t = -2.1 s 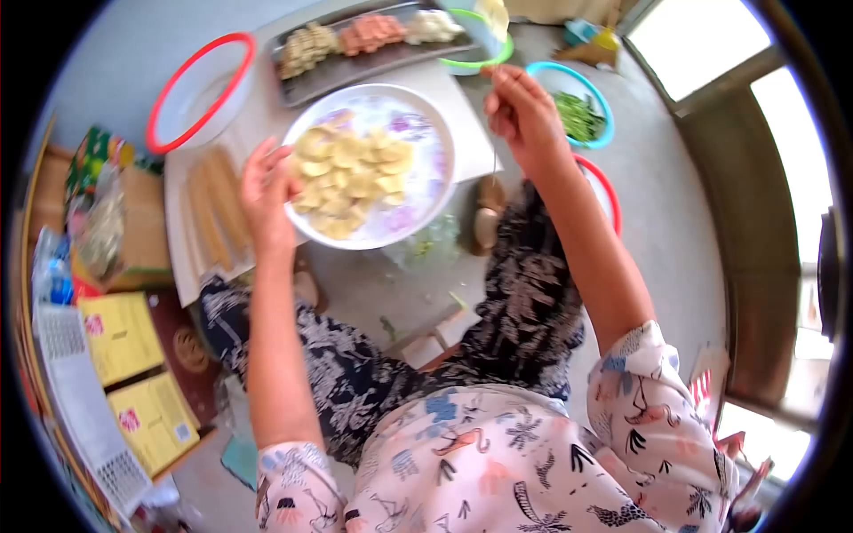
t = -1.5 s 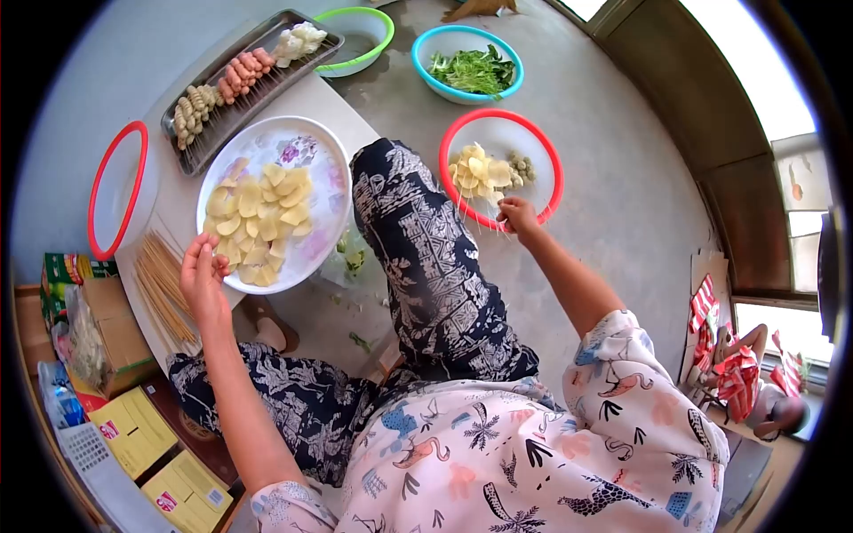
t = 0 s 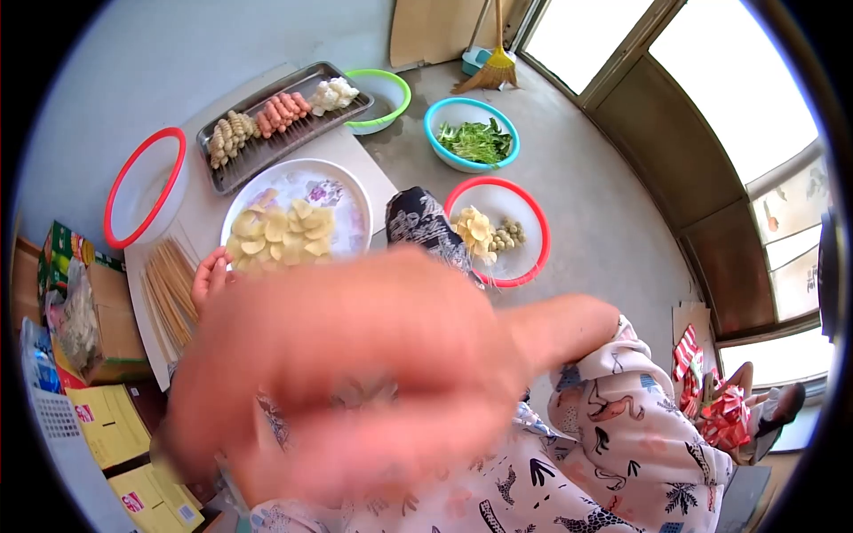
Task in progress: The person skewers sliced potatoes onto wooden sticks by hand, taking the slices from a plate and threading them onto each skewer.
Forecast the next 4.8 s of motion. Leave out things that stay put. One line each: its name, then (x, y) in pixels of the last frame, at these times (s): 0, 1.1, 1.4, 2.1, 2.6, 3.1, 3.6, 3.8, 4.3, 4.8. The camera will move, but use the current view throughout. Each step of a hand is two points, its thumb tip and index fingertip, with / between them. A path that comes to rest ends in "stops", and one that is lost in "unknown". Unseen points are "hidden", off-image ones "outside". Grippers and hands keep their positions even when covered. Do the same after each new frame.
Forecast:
thin wooden skewer: hidden hidden hidden hidden hidden hidden (193, 326) (204, 316) (299, 286) (325, 210)
left hand: (218, 254)/(220, 243) (202, 276)/(207, 266) (200, 280)/(206, 270) unknown
right hand: (287, 476)/(259, 426) outside outside unknown

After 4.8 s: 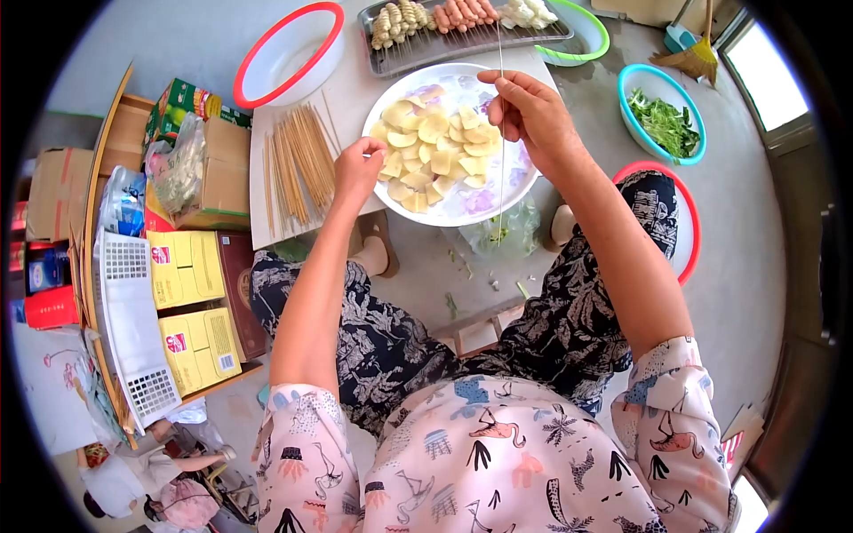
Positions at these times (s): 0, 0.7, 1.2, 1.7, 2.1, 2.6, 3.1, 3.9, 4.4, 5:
thin wooden skewer: (501, 136) (504, 115) (496, 122) (438, 156) (431, 173) (428, 172) (426, 170) (425, 166) (438, 150) (437, 149)
round potato slice: hidden (426, 128) (422, 130) (376, 120) (366, 120) (368, 122) (379, 127) (383, 131) (409, 114) (412, 112)
left hand: (381, 153)/(384, 148) (418, 137)/(418, 131) (414, 130)/(417, 123) (369, 118)/(370, 113) (361, 126)/(358, 118) (363, 126)/(360, 118) (370, 127)/(371, 121) (362, 126)/(375, 124) (353, 121)/(364, 109) (300, 130)/(305, 95)
right hand: (501, 83)/(479, 83) (501, 78)/(483, 84) (492, 83)/(473, 88) (444, 162)/(431, 162) (433, 174)/(420, 176) (431, 174)/(418, 176) (428, 173)/(417, 173) (432, 166)/(421, 163) (430, 148)/(427, 152) (432, 140)/(429, 149)

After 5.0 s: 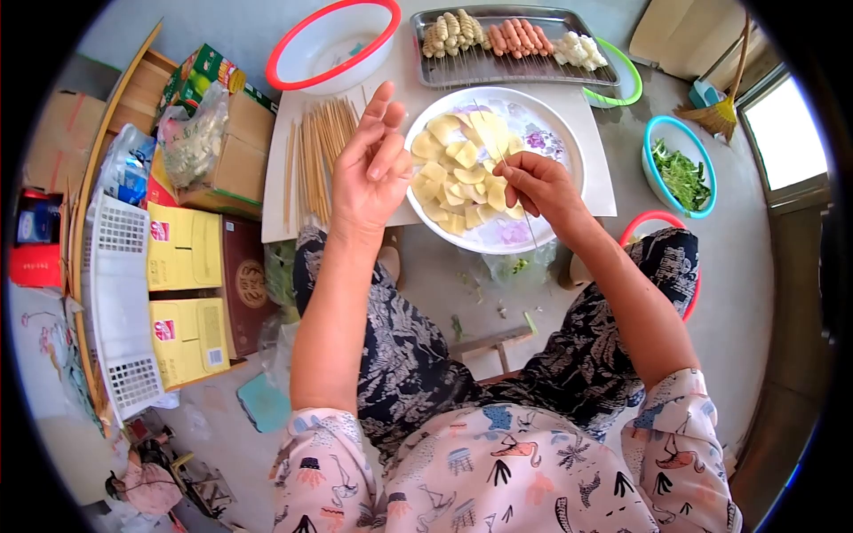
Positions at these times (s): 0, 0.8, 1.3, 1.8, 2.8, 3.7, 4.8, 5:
thin wooden skewer: (508, 179) (506, 185) (552, 182) (580, 182) (609, 157) (513, 185) (488, 180) (488, 184)
round potato slice: (489, 135) (476, 135) (527, 104) (566, 95) (606, 80) (484, 144) (459, 141) (458, 142)
left hand: (379, 125)/(391, 88) (369, 126)/(390, 96) (436, 321)/(442, 303) (479, 259)/(494, 239) (502, 187)/(509, 173) (423, 104)/(421, 105) (415, 115)/(408, 111) (415, 113)/(411, 110)
right hand: (506, 169)/(499, 176) (498, 173)/(491, 179) (542, 148)/(530, 152) (574, 141)/(560, 145) (606, 123)/(595, 128) (511, 181)/(504, 186) (489, 181)/(482, 182) (494, 191)/(483, 189)

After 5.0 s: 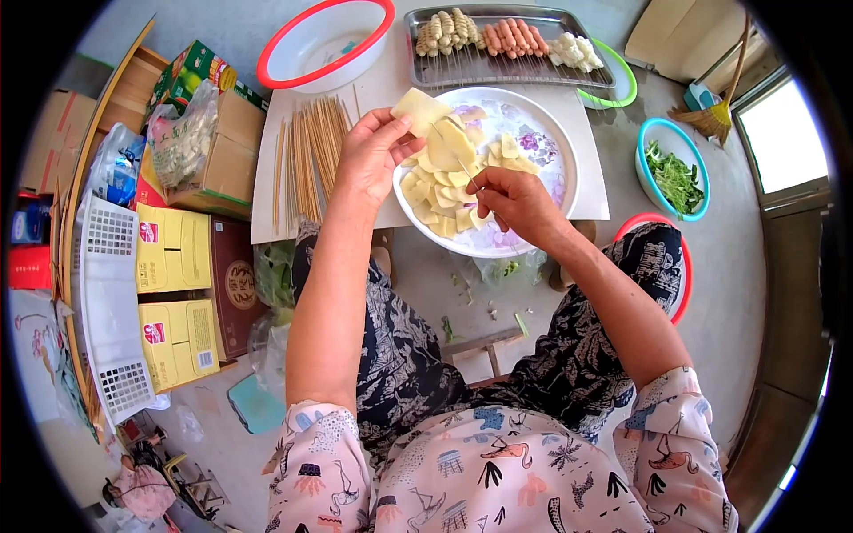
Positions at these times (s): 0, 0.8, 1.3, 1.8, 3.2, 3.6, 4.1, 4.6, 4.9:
thin wooden skewer: (480, 188) (480, 181) (485, 182) (481, 178) (482, 207) (475, 199) (474, 195) (474, 189) (475, 187)
round potato slice: (450, 145) (448, 139) (450, 132) (461, 143) (456, 173) (452, 167) stops
squarish potato slice: (420, 112) (406, 121) (426, 138) (432, 135) (410, 122) (423, 131) stops
left hand: (407, 116)/(403, 112) (405, 128)/(402, 110) (425, 114)/(437, 126) (448, 138)/(452, 147) (401, 127)/(394, 111) (407, 130)/(407, 119) (409, 130)/(411, 134) (401, 130)/(409, 132) (399, 129)/(407, 131)
right hand: (486, 195)/(475, 193) (486, 187)/(473, 187) (487, 179)/(474, 179) (484, 182)/(475, 183) (480, 204)/(474, 210) (478, 201)/(471, 206) (480, 202)/(473, 204) (486, 196)/(477, 192) (488, 194)/(476, 189)

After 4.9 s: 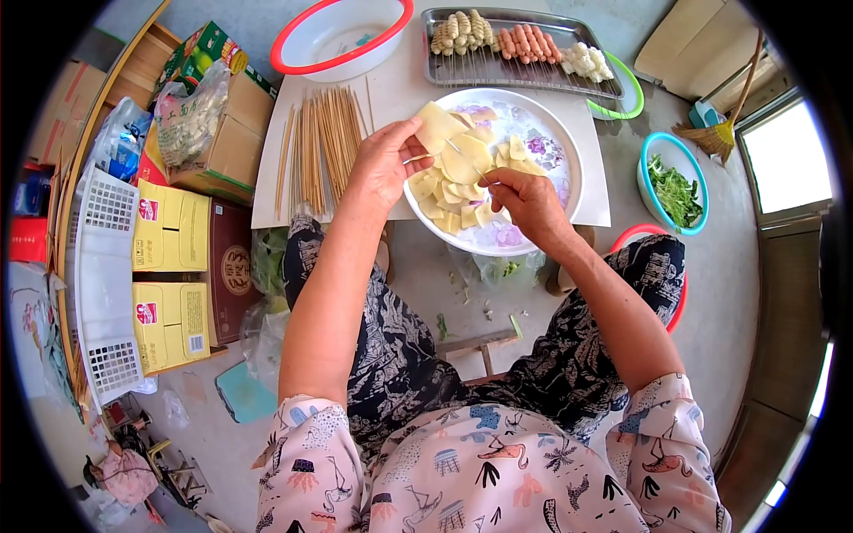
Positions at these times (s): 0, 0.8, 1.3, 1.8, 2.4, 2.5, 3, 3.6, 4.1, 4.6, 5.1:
thin wooden skewer: (485, 184) (473, 185) (477, 184) (522, 170) (656, 278) (640, 292) (618, 287) hidden hidden hidden hidden
round potato slice: (465, 159) (437, 146) (442, 148) (494, 114) (665, 247) (649, 265) (628, 270) hidden hidden hidden hidden
squarish potato slice: (439, 128) (410, 120) (417, 123) (474, 81) (668, 228) (654, 252) (635, 257) hidden hidden hidden hidden
left hand: (415, 120)/(423, 123) (390, 113)/(398, 114) (398, 114)/(404, 122) (396, 105)/(414, 114) (407, 120)/(416, 122) (413, 123)/(421, 125) (437, 133)/(438, 137) (422, 139)/(428, 136) (465, 178)/(462, 168) (476, 217)/(472, 208) (406, 186)/(407, 177)
right hand: (498, 192)/(486, 185) (494, 201)/(488, 200) (494, 199)/(487, 198) (535, 184)/(526, 184) (656, 278)/(651, 276) (639, 290)/(635, 290) (617, 289)/(614, 288) (657, 253)/(656, 247) (532, 162)/(526, 143) (491, 178)/(482, 152) (492, 167)/(484, 174)

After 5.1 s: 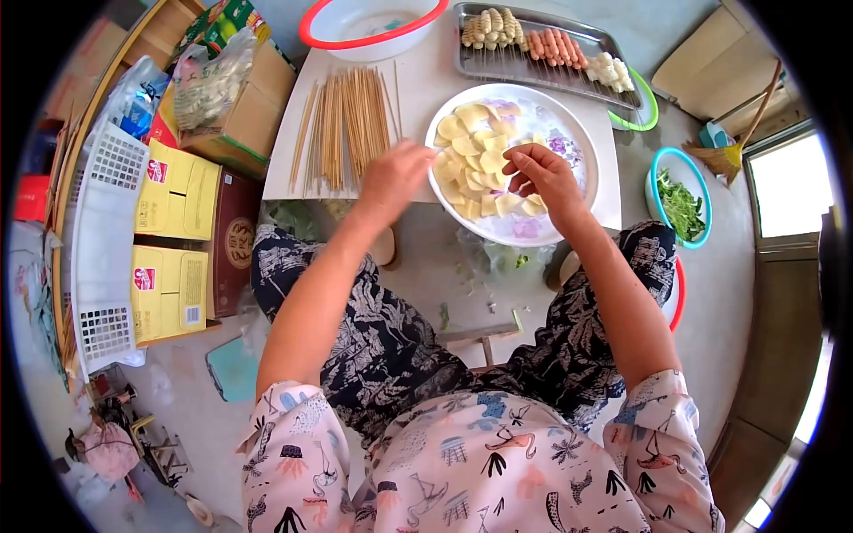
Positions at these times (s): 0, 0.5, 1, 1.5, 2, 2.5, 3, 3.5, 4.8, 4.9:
thin wooden skewer: hidden hidden (330, 143) (350, 142) (515, 177) (575, 157) (574, 164) (562, 178) (599, 167) (596, 170)
left hand: (431, 165)/(433, 156) (354, 192)/(346, 194) (347, 185)/(339, 187) (353, 174)/(351, 181) (485, 202)/(481, 206) (500, 169)/(498, 173) (482, 158)/(481, 152) (481, 155)/(479, 150) (468, 141)/(469, 138) (470, 132)/(471, 132)
right hand: (519, 154)/(509, 161) (507, 176)/(498, 179) (507, 182)/(499, 186) (507, 182)/(500, 185) (531, 151)/(519, 152) (585, 141)/(572, 134) (573, 146)/(557, 143) (562, 148)/(554, 135) (600, 155)/(592, 147) (600, 158)/(591, 149)

